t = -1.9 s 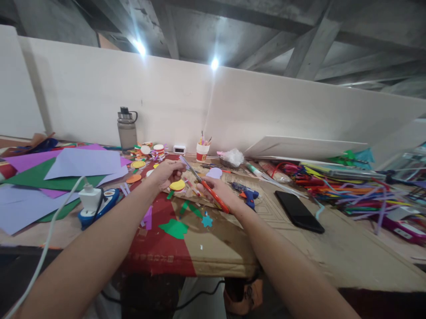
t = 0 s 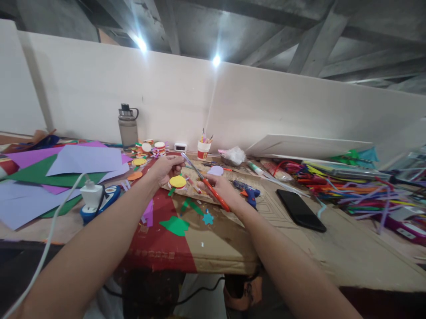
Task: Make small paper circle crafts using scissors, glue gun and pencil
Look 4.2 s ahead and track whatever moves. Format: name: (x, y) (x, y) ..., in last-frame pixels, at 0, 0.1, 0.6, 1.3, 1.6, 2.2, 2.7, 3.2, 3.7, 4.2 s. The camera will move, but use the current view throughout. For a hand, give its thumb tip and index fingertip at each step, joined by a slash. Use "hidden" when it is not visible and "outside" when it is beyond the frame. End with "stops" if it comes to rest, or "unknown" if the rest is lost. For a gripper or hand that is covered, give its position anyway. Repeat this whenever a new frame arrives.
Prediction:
red and yellow handled scissors: (206, 183) (205, 183) (206, 182) (205, 182) (205, 182) (205, 182) (205, 182) (209, 189) (212, 196) (212, 196)
small lavender paper strip: (184, 157) (184, 157) (184, 157) (186, 159) (186, 159) (186, 159) (186, 160) (191, 164) (199, 175) (204, 174)
left hand: (186, 160)/(183, 161) (186, 160)/(183, 161) (186, 160)/(183, 161) (188, 162)/(185, 164) (188, 162)/(185, 164) (188, 162)/(185, 163) (189, 162)/(184, 163) (193, 163)/(188, 166) (200, 171)/(197, 174) (203, 176)/(201, 175)

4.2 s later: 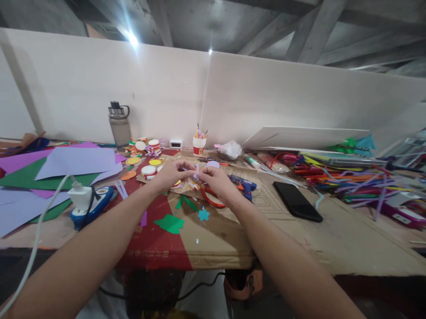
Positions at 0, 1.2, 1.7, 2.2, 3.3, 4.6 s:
yellow circle craft with green strips: (176, 183) (176, 183) (176, 183) (176, 183) (181, 178) (190, 170)
small lavender paper strip: (197, 171) (195, 175) (193, 177) (188, 188) hidden hidden
left hand: (196, 173)/(195, 172) (196, 174)/(194, 170) (190, 163)/(187, 170) (173, 175)/(165, 179) (178, 176)/(175, 172) (186, 154)/(186, 158)
right hand: (197, 174)/(200, 178) (195, 178)/(199, 180) (198, 181)/(199, 184) (194, 196)/(195, 200) (187, 183)/(185, 182) (193, 171)/(193, 168)

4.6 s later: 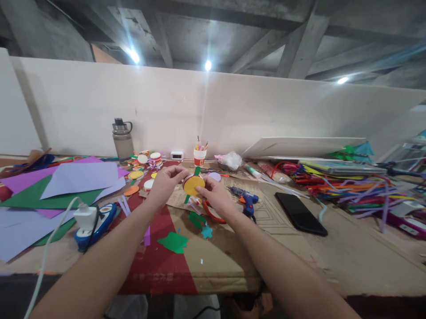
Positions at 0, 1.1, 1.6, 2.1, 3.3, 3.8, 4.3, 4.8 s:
yellow circle craft with green strips: (194, 186) (188, 196) (180, 212) stops
left hand: (189, 171)/(189, 174) (173, 163)/(172, 169) (170, 159)/(183, 165) (180, 166)/(195, 170) (191, 174)/(192, 174) (190, 175)/(189, 176) (190, 174)/(190, 176) (193, 182)/(191, 177)
right hand: (196, 188)/(196, 184) (191, 195)/(193, 193) (192, 180)/(191, 176) (194, 170)/(190, 175) (192, 171)/(187, 174) (194, 171)/(196, 180) (192, 173)/(189, 172) (192, 176)/(192, 182)

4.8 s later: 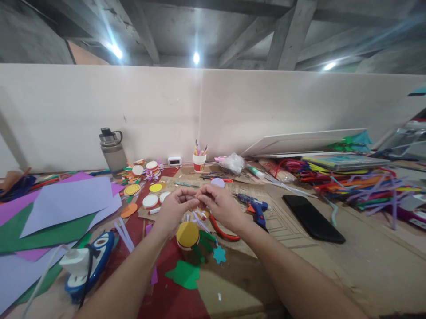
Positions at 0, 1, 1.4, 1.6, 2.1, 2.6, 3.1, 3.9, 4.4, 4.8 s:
blue glue gun: (256, 205) (256, 205) (256, 205) (256, 205) (256, 205) (256, 205) (256, 205) (256, 205) (252, 205) (255, 177)
yellow circle craft with green strips: (188, 234) (188, 234) (188, 234) (188, 234) (189, 235) (188, 237) (197, 190) (176, 188) (176, 189) (180, 192)
left hand: (200, 202)/(196, 194) (199, 200)/(192, 196) (195, 194)/(191, 196) (192, 194)/(189, 205) (185, 240)/(178, 239) (188, 239)/(178, 236) (194, 197)/(191, 194) (178, 188)/(175, 184) (181, 192)/(177, 186) (182, 197)/(180, 192)
right hand: (198, 196)/(199, 202) (198, 197)/(199, 204) (205, 189)/(206, 199) (207, 193)/(209, 199) (196, 227)/(199, 230) (190, 232)/(194, 220) (203, 187)/(207, 181) (237, 191)/(239, 188) (255, 213)/(256, 214) (247, 192)/(248, 187)

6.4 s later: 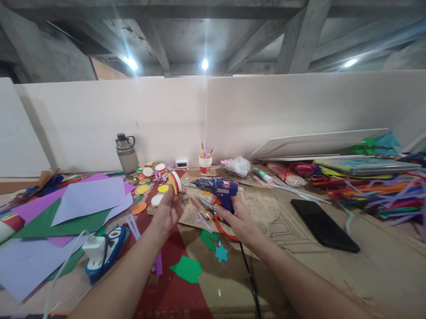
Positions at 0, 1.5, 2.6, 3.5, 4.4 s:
blue glue gun: (219, 188) (213, 205) (214, 207) (262, 192) (264, 204)
yellow circle craft with green strips: (175, 183) (169, 187) (168, 187) (182, 191) (190, 193)
left hand: (173, 182)/(178, 182) (178, 188)/(175, 175) (176, 189)/(174, 177) (180, 195)/(173, 183) (185, 197)/(182, 187)
right hand: (217, 204)/(213, 196) (210, 220)/(205, 210) (212, 222)/(207, 215) (261, 194)/(263, 201) (208, 226)/(211, 231)

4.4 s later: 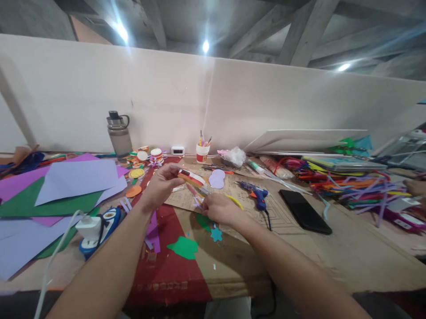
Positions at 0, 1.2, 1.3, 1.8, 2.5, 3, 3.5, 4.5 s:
right hand: (204, 210)/(206, 215) (211, 212)/(209, 211) (209, 210)/(207, 210) (209, 212)/(209, 212) (206, 210)/(208, 214) (206, 214)/(207, 214) (205, 211)/(207, 213) (212, 195)/(210, 196)

